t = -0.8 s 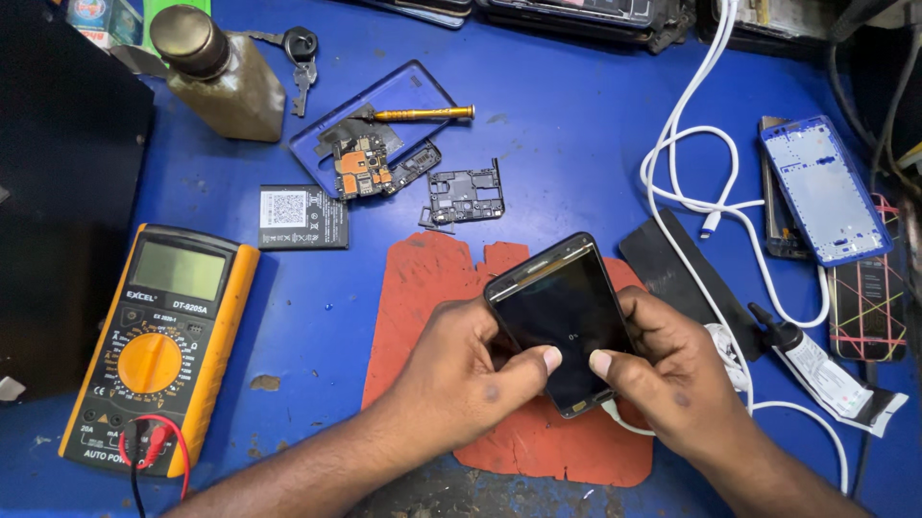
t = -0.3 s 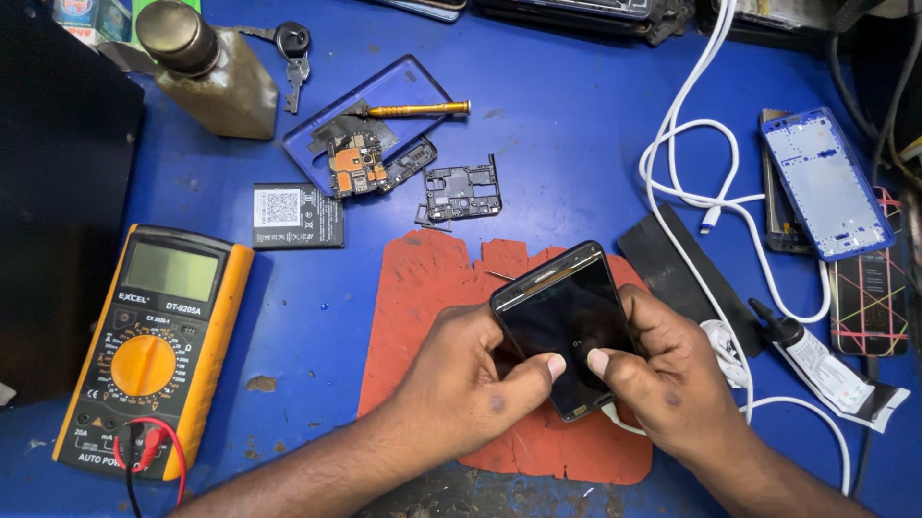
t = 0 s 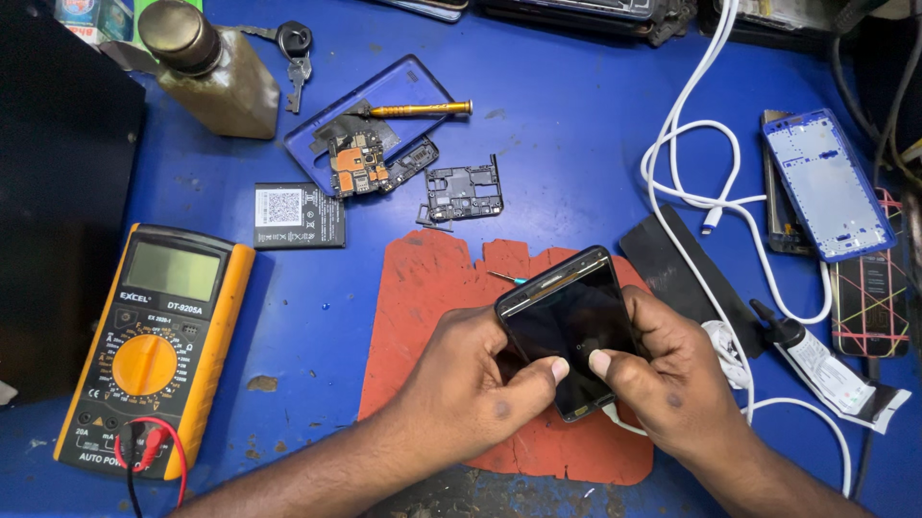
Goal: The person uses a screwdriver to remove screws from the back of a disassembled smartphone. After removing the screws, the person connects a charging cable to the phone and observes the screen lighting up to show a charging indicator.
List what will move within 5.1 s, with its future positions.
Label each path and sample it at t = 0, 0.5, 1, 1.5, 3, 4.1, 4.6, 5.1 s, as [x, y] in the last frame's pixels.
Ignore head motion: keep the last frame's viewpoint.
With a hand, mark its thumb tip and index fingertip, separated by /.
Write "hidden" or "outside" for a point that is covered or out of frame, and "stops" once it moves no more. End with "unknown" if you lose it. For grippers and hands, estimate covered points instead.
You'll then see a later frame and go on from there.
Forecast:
black smartphone: [572, 334] [542, 296] [531, 285] [536, 295] [547, 322] [537, 314] [545, 321] [543, 321]
left hand: [555, 371]/[550, 365] [526, 325]/[539, 299] [512, 315]/[523, 285] [515, 324]/[532, 295] [527, 311]/[538, 266] [519, 303]/[527, 266] [524, 312]/[534, 269] [524, 312]/[535, 273]
right hand: [600, 358]/[586, 338] [600, 358]/[576, 327] [578, 370]/[557, 321] [585, 367]/[566, 311] [587, 358]/[601, 274] [597, 345]/[603, 293] [597, 347]/[604, 276] [595, 347]/[600, 280]

